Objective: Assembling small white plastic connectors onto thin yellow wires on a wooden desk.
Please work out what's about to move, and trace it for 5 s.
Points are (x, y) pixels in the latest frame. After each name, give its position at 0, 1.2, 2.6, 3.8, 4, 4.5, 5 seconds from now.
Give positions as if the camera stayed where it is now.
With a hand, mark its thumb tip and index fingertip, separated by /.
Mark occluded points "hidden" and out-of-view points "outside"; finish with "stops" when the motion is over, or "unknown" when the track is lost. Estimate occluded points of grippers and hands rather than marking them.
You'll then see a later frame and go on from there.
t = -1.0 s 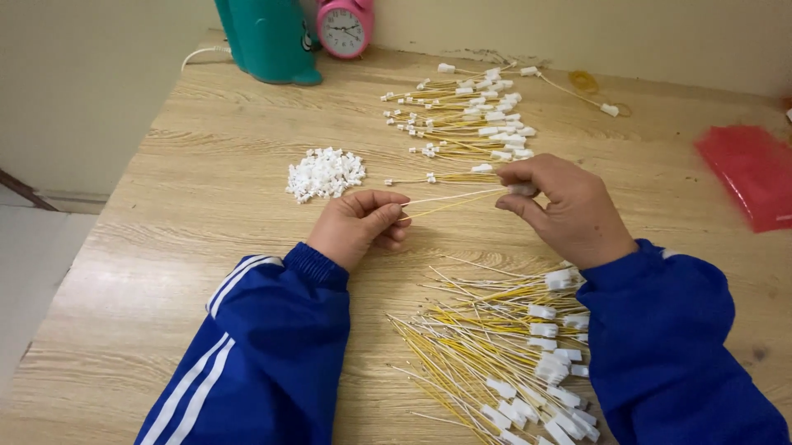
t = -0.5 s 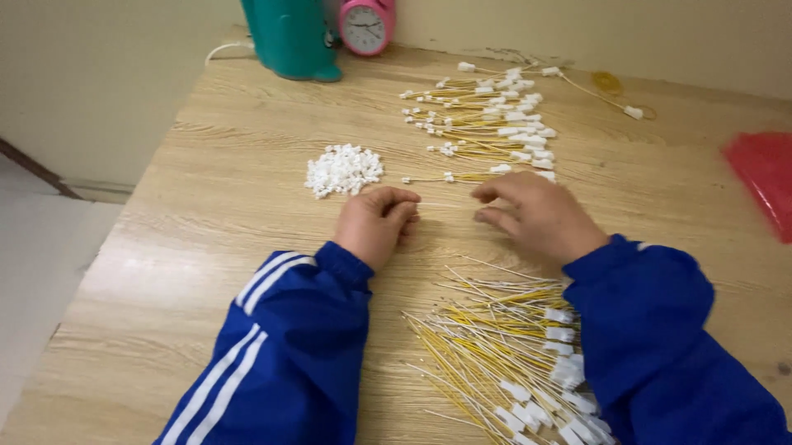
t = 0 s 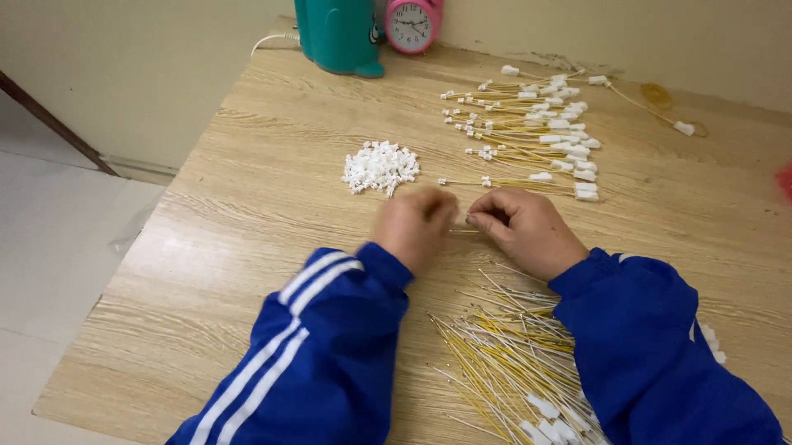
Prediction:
yellow and white wire pair with white plug: (470, 226) (479, 218) (477, 222) (500, 216) stops
left hand: (454, 206)/(452, 198) (387, 192)/(385, 180) (410, 189)/(412, 181) (455, 201)/(459, 190) (456, 204)/(457, 187) (458, 210)/(457, 187) (459, 212)/(458, 188)
right hand: (472, 216)/(469, 214) (479, 220)/(478, 217) (475, 221)/(476, 217) (492, 204)/(489, 199) (492, 205)/(490, 203) stops

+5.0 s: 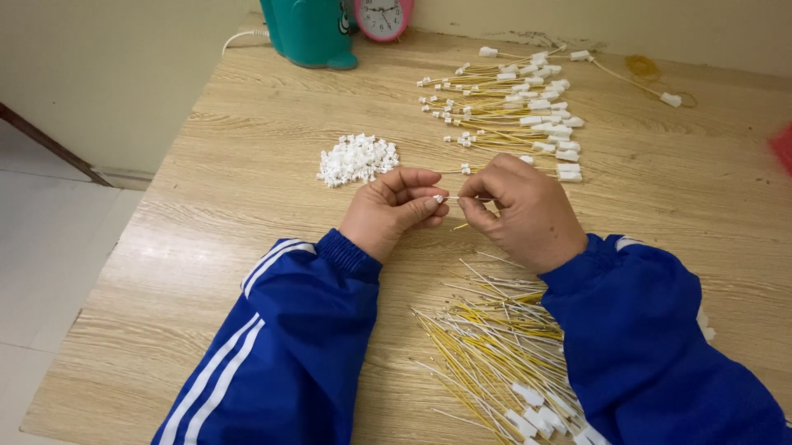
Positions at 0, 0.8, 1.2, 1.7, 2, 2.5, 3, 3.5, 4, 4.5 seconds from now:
yellow and white wire pair with white plug: (480, 204) (478, 209) (474, 202) (473, 200) (474, 200) (475, 205) (477, 203) (478, 202) (478, 201) (505, 164)
small white plastic connector: (439, 198) (442, 206) (433, 198) (434, 195) (437, 196) (438, 198) (438, 197) (442, 197) (442, 195) (448, 159)
left hand: (437, 202)/(435, 178) (441, 209)/(441, 184) (431, 201)/(429, 175) (431, 198)/(427, 172) (436, 198)/(430, 173) (438, 201)/(432, 176) (439, 198)/(432, 173) (443, 198)/(435, 173) (443, 199)/(434, 175) (418, 188)/(413, 163)
right hand: (466, 191)/(463, 196) (461, 202)/(460, 208) (457, 197)/(455, 202) (456, 196)/(459, 198) (459, 194)/(462, 196) (459, 194)/(465, 199) (461, 192)/(466, 199) (462, 194)/(468, 199) (458, 193)/(464, 194) (526, 168)/(530, 159)

